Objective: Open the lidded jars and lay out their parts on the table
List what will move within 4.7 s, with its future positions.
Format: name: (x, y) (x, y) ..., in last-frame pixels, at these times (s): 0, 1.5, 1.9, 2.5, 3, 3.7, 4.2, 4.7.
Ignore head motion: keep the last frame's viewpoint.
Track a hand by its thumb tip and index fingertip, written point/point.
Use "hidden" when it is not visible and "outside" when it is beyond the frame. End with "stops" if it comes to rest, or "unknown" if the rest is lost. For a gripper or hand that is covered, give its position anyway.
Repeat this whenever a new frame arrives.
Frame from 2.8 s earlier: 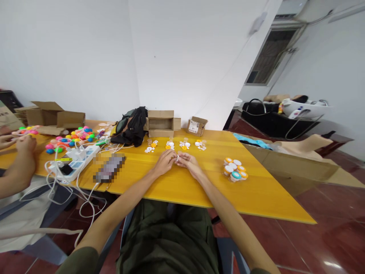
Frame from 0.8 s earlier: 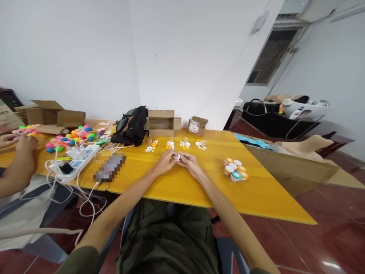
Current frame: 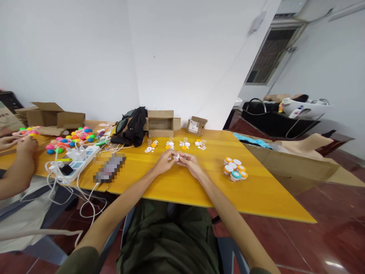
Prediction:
white round jar lid: (177, 157) (166, 158) (166, 163) hidden hidden hidden hidden hidden
left hand: (177, 159)/(177, 158) (165, 161)/(168, 159) (165, 167)/(169, 164) (176, 161)/(176, 161) (174, 160)/(174, 162) (173, 163)/(174, 166) (173, 164)/(175, 166) (171, 163)/(174, 163)
right hand: (178, 158)/(177, 156) (181, 154)/(184, 154) (182, 154)/(184, 153) (175, 160)/(177, 159) (175, 161)/(176, 160) (176, 160)/(177, 160) (177, 164)/(175, 165) (180, 161)/(178, 162)

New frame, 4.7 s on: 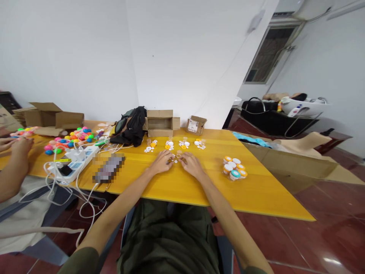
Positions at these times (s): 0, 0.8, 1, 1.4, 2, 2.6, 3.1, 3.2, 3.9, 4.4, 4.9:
left hand: (170, 163)/(174, 162) (171, 161)/(172, 158) (172, 162)/(173, 157) (170, 159)/(173, 158) (167, 164)/(172, 157) (172, 165)/(174, 155) (169, 162)/(174, 156) (168, 161)/(174, 156) (168, 161)/(172, 161) (170, 162)/(174, 162) (173, 165)/(174, 156)
right hand: (180, 161)/(178, 162) (181, 159)/(179, 160) (182, 158)/(179, 156) (179, 160)/(175, 154) (179, 162)/(176, 158) (177, 163)/(176, 154) (177, 162)/(175, 158) (176, 163)/(173, 161) (176, 164)/(170, 165) (179, 159)/(176, 156) (177, 162)/(175, 152)

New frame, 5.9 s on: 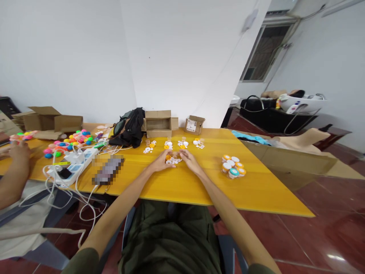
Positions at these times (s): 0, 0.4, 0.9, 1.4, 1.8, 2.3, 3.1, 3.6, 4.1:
bunch of small white and orange jar parts: (173, 160) (176, 161) (180, 159) (184, 158) (192, 157) (197, 157) (214, 149) (217, 143) (216, 142)
left hand: (176, 167)/(174, 153) (180, 167)/(178, 152) (186, 163)/(186, 159) (186, 161)/(188, 161) (193, 158)/(196, 159) (199, 160)/(201, 158) (219, 154)/(220, 154) (221, 145)/(221, 145) (222, 143)/(222, 139)
right hand: (177, 154)/(178, 152) (186, 147)/(184, 151) (190, 146)/(188, 151) (192, 146)/(189, 150) (201, 146)/(197, 150) (207, 148)/(202, 150) (215, 157)/(211, 156) (213, 158)/(208, 157) (213, 159)/(206, 158)

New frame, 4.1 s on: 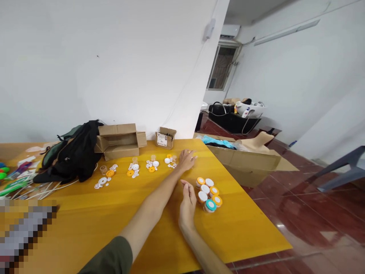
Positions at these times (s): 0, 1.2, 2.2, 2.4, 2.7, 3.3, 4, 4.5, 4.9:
small jar with white and orange lid: (202, 198) (202, 198) (202, 198) (202, 198) (202, 198) (202, 198) (197, 193) (188, 198) (178, 197)
left hand: (196, 157)/(196, 152) (180, 157)/(188, 157) (177, 165)/(183, 166) (176, 168)/(182, 167) (175, 179)/(180, 175) (157, 205)/(163, 194) (128, 195)/(134, 190) (117, 179)/(110, 171) (120, 170)/(112, 163)
right hand: (186, 185)/(180, 182) (180, 181)/(184, 168) (183, 165)/(185, 161) (183, 166)/(186, 160) (180, 175)/(181, 163) (168, 205)/(165, 195) (198, 201)/(192, 188) (188, 202)/(182, 191) (177, 199)/(174, 188)

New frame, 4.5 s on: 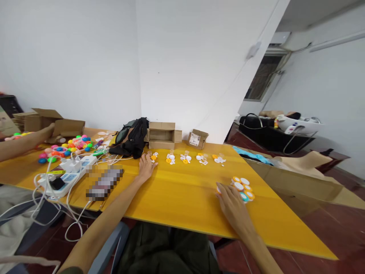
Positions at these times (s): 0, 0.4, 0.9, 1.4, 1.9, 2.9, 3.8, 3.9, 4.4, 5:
small jar with white and orange lid: (220, 189) (209, 186) (183, 179) (182, 175) (179, 175) (178, 173) (165, 162) (166, 161) (173, 163) (173, 161)
clear plastic jar cup: hidden hidden hidden hidden hidden (184, 174) (180, 175) (175, 177) (160, 172) (144, 167)
left hand: (155, 163)/(150, 156) (156, 158)/(151, 151) (154, 151)/(150, 148) (182, 178)/(186, 174) (179, 171)/(177, 175) (178, 167)/(176, 173) (167, 155)/(165, 161) (166, 155)/(165, 159) (173, 166)/(170, 161) (177, 167)/(174, 160)
right hand: (219, 194)/(213, 184) (207, 190)/(205, 180) (178, 183)/(179, 179) (178, 179)/(177, 176) (175, 178)/(177, 175) (177, 176)/(178, 172) (174, 177)/(176, 177) (170, 180)/(171, 180) unknown

